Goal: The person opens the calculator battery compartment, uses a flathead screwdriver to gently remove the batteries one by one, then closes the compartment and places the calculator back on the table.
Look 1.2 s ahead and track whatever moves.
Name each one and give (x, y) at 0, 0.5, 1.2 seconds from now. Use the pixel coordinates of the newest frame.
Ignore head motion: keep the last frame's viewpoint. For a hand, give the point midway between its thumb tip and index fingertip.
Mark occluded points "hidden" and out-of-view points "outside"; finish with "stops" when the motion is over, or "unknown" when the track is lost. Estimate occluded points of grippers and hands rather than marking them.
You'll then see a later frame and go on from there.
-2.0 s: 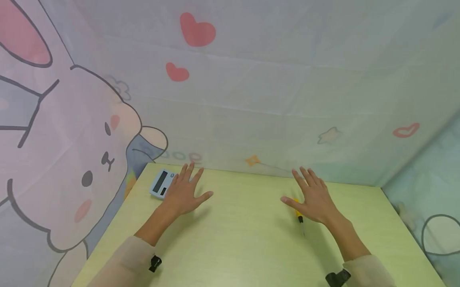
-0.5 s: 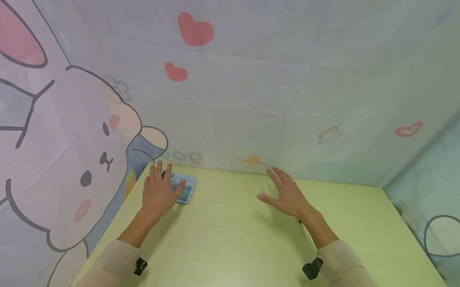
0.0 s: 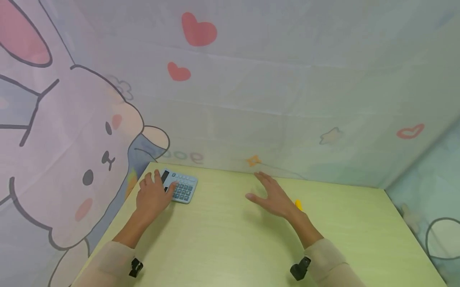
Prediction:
right hand: (249, 181) (235, 183) (217, 189)

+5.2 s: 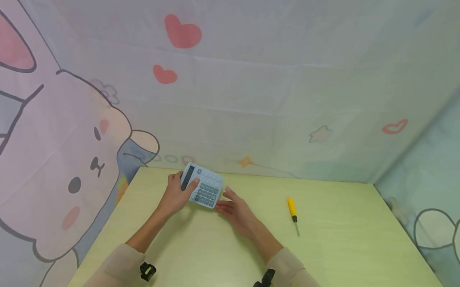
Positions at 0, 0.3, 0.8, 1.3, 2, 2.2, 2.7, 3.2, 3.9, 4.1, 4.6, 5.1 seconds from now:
light blue calculator: (202, 186) (209, 187) (217, 188) (223, 187) (229, 187) (230, 187) (236, 191) (238, 193) (238, 202) (237, 202) (239, 199) (241, 204)
left hand: (192, 174) (198, 175) (203, 176) (207, 176) (214, 179) (215, 180) (219, 186) (224, 192) (225, 198) stops
right hand: (223, 188) (228, 189) (235, 187) (240, 186) (243, 186) (245, 186) (248, 185) (248, 183) (246, 183) (245, 183) (250, 185) (252, 192)

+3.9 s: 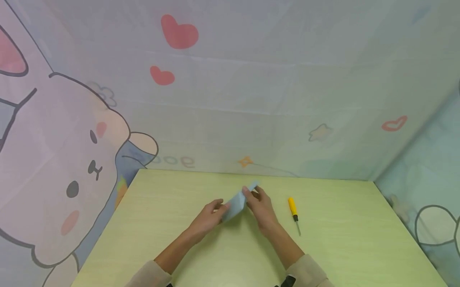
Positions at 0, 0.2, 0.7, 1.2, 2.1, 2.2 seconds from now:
light blue calculator: (238, 203) (238, 202) (239, 200) (241, 205) (246, 208) (246, 208)
light blue battery cover: hidden hidden (239, 201) (241, 206) (246, 210) (246, 209)
right hand: (246, 184) (245, 183) (250, 186) (253, 192) (259, 199) (259, 199)

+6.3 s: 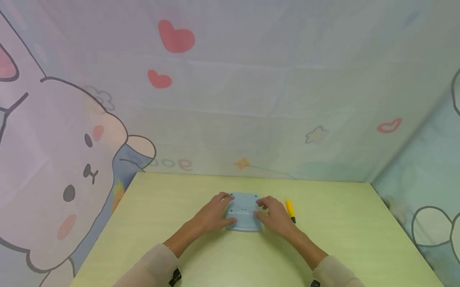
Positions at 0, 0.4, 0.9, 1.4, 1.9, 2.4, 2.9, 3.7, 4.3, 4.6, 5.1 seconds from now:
left hand: (233, 204) (235, 204) (239, 205) (241, 205) stops
right hand: (252, 204) (251, 204) (249, 205) (246, 206) (243, 205) stops

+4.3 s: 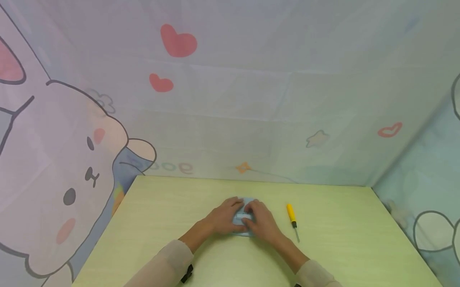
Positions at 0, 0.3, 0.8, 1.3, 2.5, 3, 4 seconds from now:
light blue battery cover: (243, 216) (244, 216) (244, 215) (245, 214) (246, 213) (249, 212) (263, 211)
right hand: (242, 211) (242, 211) (242, 210) (242, 210) (242, 209) (246, 208) (259, 206)

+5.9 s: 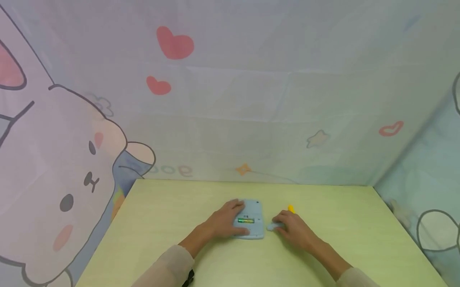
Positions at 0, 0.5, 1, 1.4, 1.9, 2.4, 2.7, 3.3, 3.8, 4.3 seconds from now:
right hand: (270, 221) (271, 224) (271, 225) (271, 225) (273, 224) (274, 222) (275, 215) (281, 207) (286, 206) (286, 209)

